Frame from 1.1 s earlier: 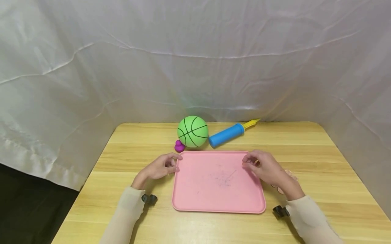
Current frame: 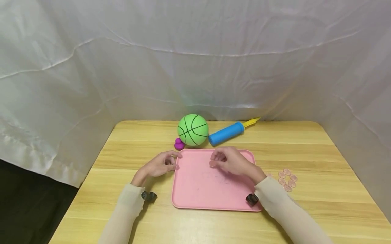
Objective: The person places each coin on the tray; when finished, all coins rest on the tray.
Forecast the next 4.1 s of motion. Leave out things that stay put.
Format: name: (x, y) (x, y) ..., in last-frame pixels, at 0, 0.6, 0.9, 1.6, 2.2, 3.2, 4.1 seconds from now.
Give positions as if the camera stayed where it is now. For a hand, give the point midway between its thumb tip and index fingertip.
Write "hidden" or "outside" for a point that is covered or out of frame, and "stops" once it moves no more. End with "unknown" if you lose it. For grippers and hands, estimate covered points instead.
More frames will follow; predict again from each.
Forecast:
small pinkish coin: (212, 163) (199, 163) stops
right hand: (212, 164) (199, 162) (201, 160) (225, 150) (267, 158) (289, 171) (288, 173)

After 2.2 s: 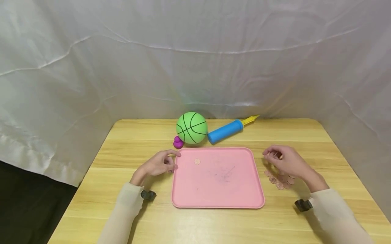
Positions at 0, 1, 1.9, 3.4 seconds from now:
small pinkish coin: hidden (285, 169) (285, 169) (232, 157)
right hand: (266, 156) (287, 169) (287, 170) (233, 157)

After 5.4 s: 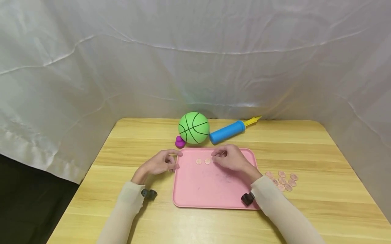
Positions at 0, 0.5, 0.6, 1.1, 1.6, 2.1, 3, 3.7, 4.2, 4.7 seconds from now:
small pinkish coin: (282, 174) (282, 174) (282, 174) (282, 174) (282, 174) (282, 173) (281, 171) (265, 166) (244, 161) (229, 160)
right hand: (214, 157) (227, 155) (230, 156) (252, 158) (271, 163) (282, 171) (281, 171) (267, 165) (248, 163) (233, 162)

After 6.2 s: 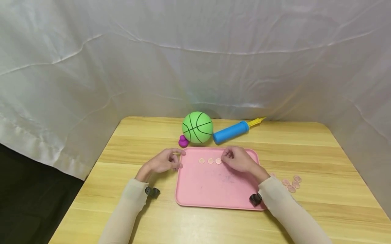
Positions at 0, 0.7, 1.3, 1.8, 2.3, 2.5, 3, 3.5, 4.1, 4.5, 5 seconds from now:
small pinkish coin: (297, 178) (297, 178) hidden hidden hidden hidden (297, 178) (297, 178) (296, 175) (277, 164) (256, 157)
right hand: (223, 158) (237, 152) (255, 155) (273, 161) (284, 168) (289, 170) (296, 176) (298, 179) (298, 176) (280, 164) (258, 158)

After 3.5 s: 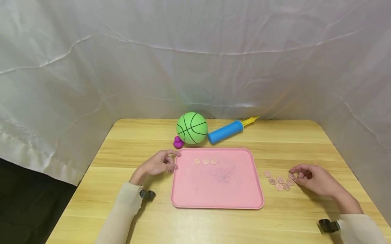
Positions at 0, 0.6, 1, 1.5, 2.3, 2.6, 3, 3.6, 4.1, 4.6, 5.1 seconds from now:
small pinkish coin: (292, 176) (291, 172) (272, 162) (251, 156) (225, 158) (222, 161) stops
right hand: (293, 176) (292, 173) (274, 162) (253, 156) (226, 158) (223, 159) (224, 159) (223, 156) (233, 155) (257, 158) (275, 166)

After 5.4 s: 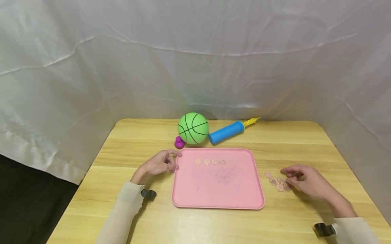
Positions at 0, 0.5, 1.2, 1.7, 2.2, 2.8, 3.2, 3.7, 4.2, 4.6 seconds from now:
small pinkish coin: (290, 183) (290, 183) (291, 182) (277, 172) (257, 162) (240, 163) (235, 162) stops
right hand: (284, 176) (288, 180) (291, 181) (278, 170) (257, 161) (241, 161) (235, 160) (232, 159) (233, 158) (238, 159)

